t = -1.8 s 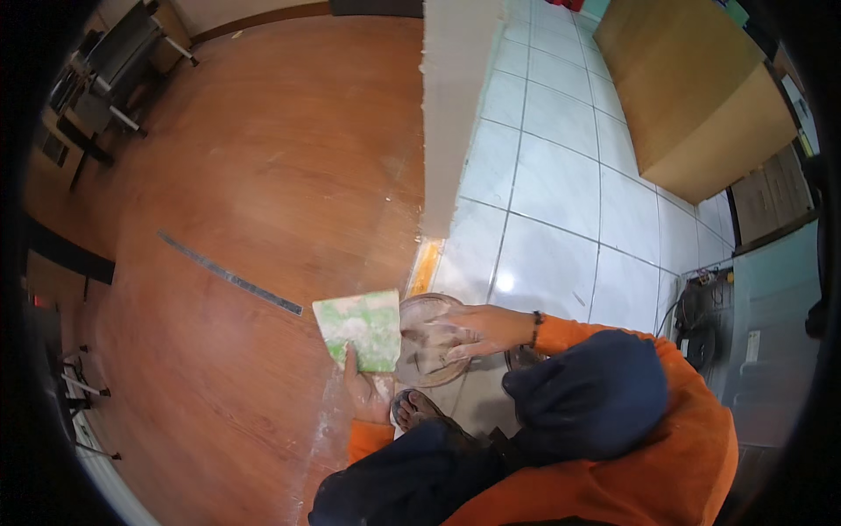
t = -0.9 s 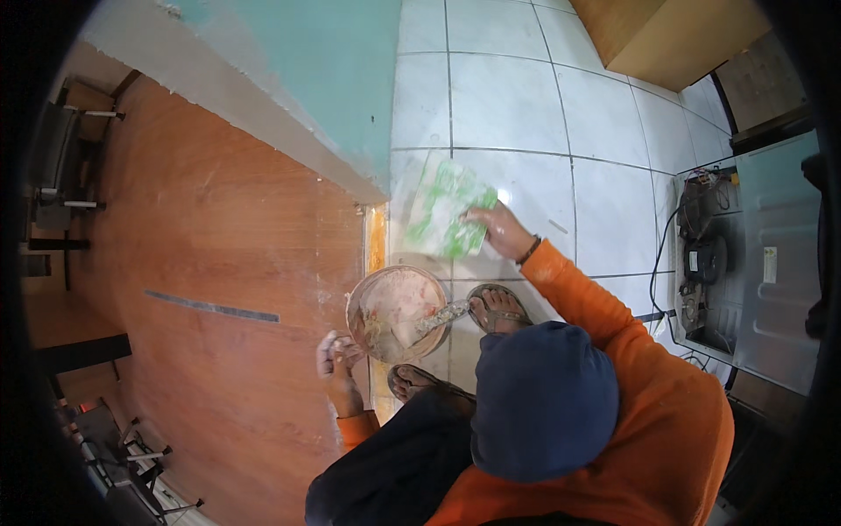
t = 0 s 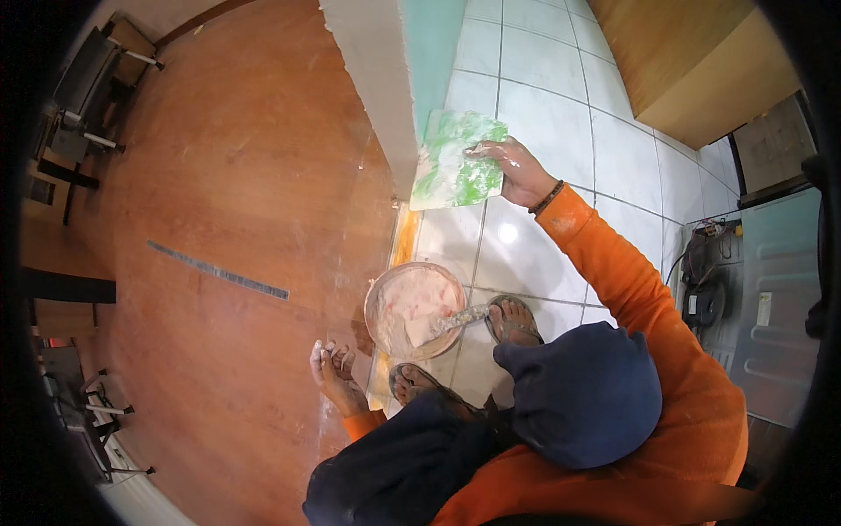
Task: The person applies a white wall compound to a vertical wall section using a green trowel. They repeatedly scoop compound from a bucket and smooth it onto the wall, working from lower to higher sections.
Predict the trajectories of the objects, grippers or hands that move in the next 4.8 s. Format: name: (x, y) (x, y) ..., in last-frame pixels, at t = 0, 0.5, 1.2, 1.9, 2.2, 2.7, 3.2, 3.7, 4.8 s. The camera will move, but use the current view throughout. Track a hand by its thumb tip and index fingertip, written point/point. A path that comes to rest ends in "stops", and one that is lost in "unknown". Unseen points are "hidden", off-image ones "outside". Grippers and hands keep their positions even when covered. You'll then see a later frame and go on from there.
green plaster-smeared scraper trowel: (459, 160) (485, 42) hidden hidden (199, 128) (316, 177) (372, 143) outside hidden
left hand: (322, 353)/(317, 342) (322, 348)/(319, 339) (312, 319)/(314, 308) (236, 317)/(210, 260) (204, 229)/(212, 174) (290, 175)/(302, 170) (364, 120)/(377, 121) outside unknown
right hand: (479, 144)/(466, 143) (515, 17)/(502, 12) unknown

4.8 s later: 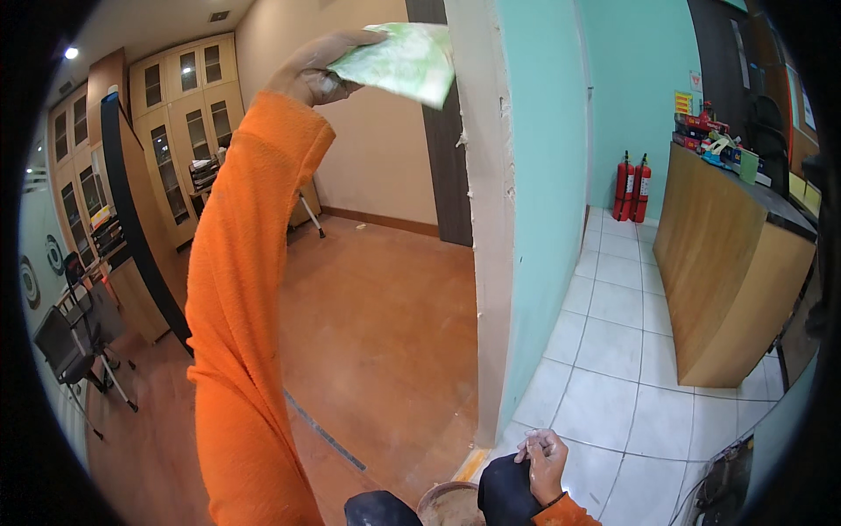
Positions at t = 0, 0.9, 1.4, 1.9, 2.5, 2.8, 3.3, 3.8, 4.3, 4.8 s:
green plaster-smeared scraper trowel: (403, 60) (425, 360) (468, 387) (491, 364) (496, 357) (501, 343) (508, 328) (512, 325) (614, 251) (668, 310)
left hand: (380, 34)/(382, 48) (389, 369)/(403, 354) (443, 401)/(449, 385) (475, 382)/(474, 368) (479, 375)/(480, 358) (480, 361)/(485, 346) (482, 348)/(490, 327) (484, 342)/(495, 316) (576, 311)/(572, 257) (554, 420)/(564, 388)
right hand: (530, 439)/(527, 438) (487, 455)/(487, 434) (482, 440)/(484, 414) (513, 398)/(511, 400) (520, 389)/(516, 387) (524, 379)/(519, 373) (535, 373)/(528, 363) (542, 375)/(535, 363) (627, 351)/(641, 300) (618, 358)/(646, 324)

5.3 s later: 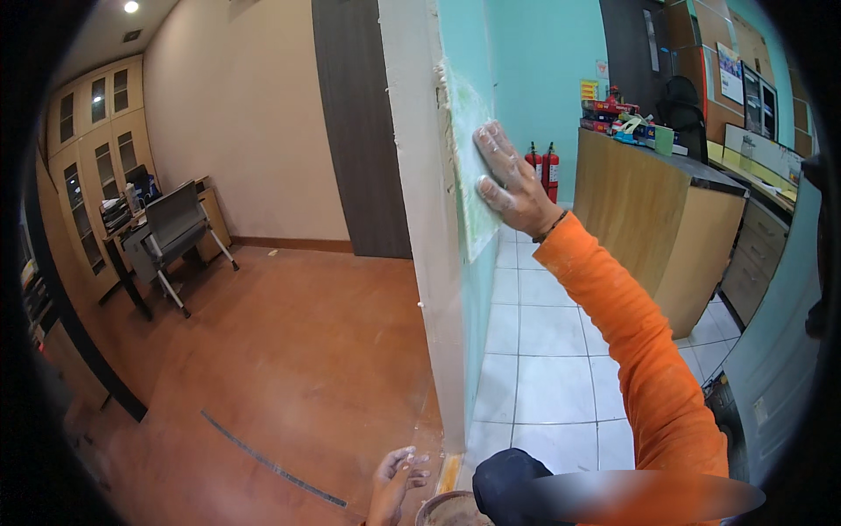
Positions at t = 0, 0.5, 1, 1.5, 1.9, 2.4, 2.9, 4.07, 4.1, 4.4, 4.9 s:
green plaster-smeared scraper trowel: (473, 164) (476, 152) (586, 91) (489, 101) (460, 131) (530, 131) (525, 108) (517, 163) (517, 175) (519, 108) (501, 249)
left hand: (411, 459)/(414, 444) (381, 447)/(383, 435) (377, 460)/(380, 447) (385, 475)/(385, 456) (390, 473)/(389, 455) (397, 469)/(397, 453) (417, 497)/(407, 483) (403, 495)/(395, 490) (403, 496)/(394, 491) (403, 496)/(393, 490) (397, 495)/(389, 478)
right hand: (476, 189)/(462, 183) (472, 185)/(458, 166) (594, 140)/(598, 125) (503, 147)/(498, 106) (472, 190)/(464, 113) (541, 189)/(534, 121) (527, 145)/(464, 98) (530, 205)/(450, 160) (532, 217)/(453, 172) (539, 145)/(449, 97) (520, 290)/(438, 250)

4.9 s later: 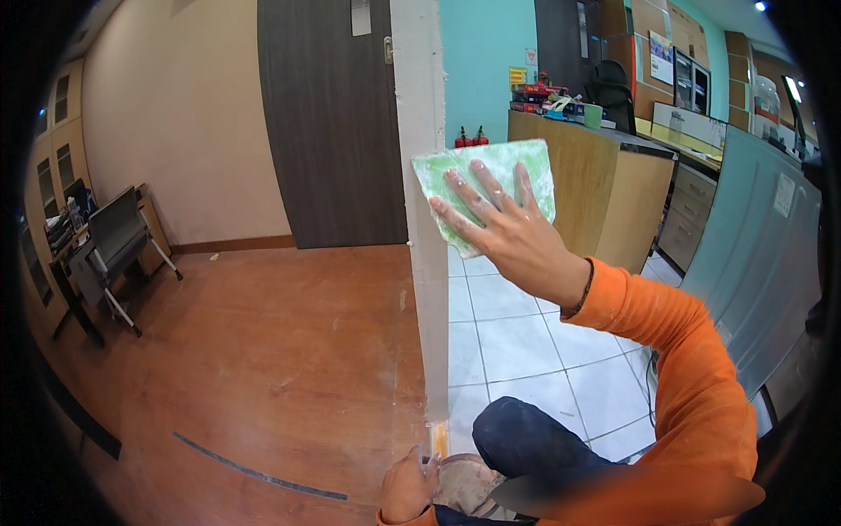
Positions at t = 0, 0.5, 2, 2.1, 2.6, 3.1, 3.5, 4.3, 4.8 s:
green plaster-smeared scraper trowel: (486, 192) (466, 177) (495, 94) (487, 63) (493, 133) (461, 28) (473, 192) (473, 183) (467, 86)
left hand: (428, 460)/(413, 446) (429, 456)/(418, 445) (430, 455)/(419, 466) (431, 455)/(419, 461) (429, 458)/(419, 460) (429, 456)/(419, 457) (428, 461)/(415, 457) stops
right hand: (506, 226)/(433, 200) (464, 224)/(461, 174) (519, 126)/(445, 81) (506, 94)/(432, 53) (507, 170)/(440, 126) (481, 54)/(409, 29) (491, 219)/(413, 188) (509, 207)/(438, 174) (471, 124)/(398, 93)

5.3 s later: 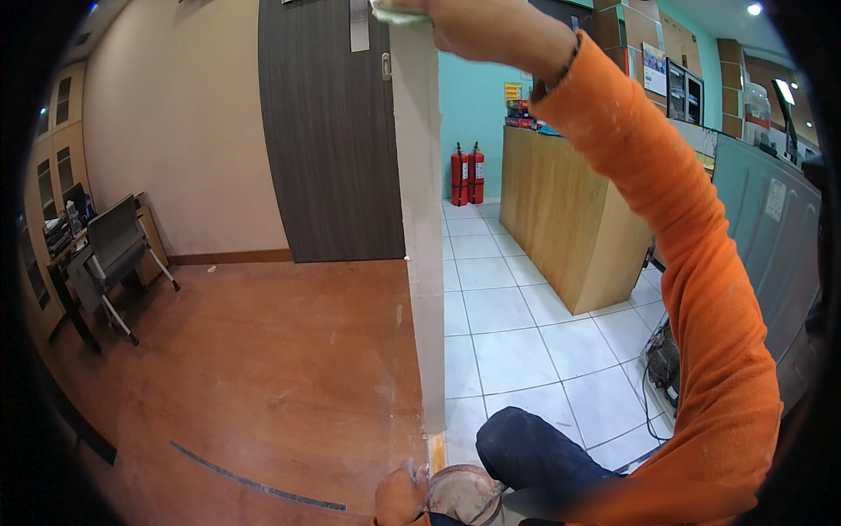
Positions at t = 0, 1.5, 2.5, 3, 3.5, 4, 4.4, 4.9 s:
green plaster-smeared scraper trowel: (418, 9) (438, 123) (495, 69) (485, 183) outside outside (403, 1) outside
left hand: (424, 467)/(415, 470) (394, 475)/(387, 478) (396, 471)/(383, 471) (397, 467)/(386, 468) (429, 459)/(419, 468) (431, 468)/(427, 466) unknown
right hand: (437, 19)/(384, 3) (446, 151)/(435, 104) (501, 116)/(496, 76) (490, 209)/(477, 162) outside outside (445, 5)/(432, 5) outside

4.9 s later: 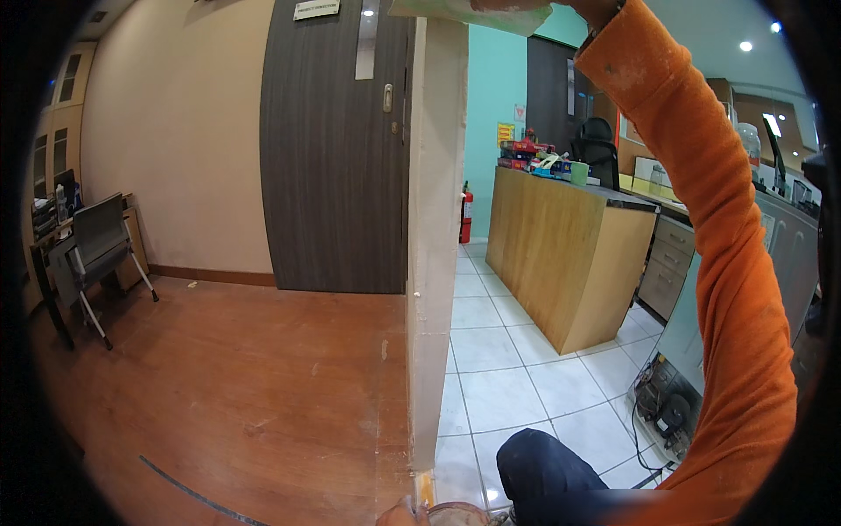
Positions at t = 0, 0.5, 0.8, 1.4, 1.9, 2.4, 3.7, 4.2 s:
green plaster-smeared scraper trowel: (467, 12) (444, 26) (440, 103) (443, 182) (450, 225) (443, 143) (438, 28) (458, 285)
right hand: outside (471, 33)/(452, 38) (477, 122)/(434, 98) (482, 204)/(449, 179) (467, 247)/(425, 209) (479, 168)/(434, 135) (470, 42)/(450, 36) (477, 310)/(441, 278)

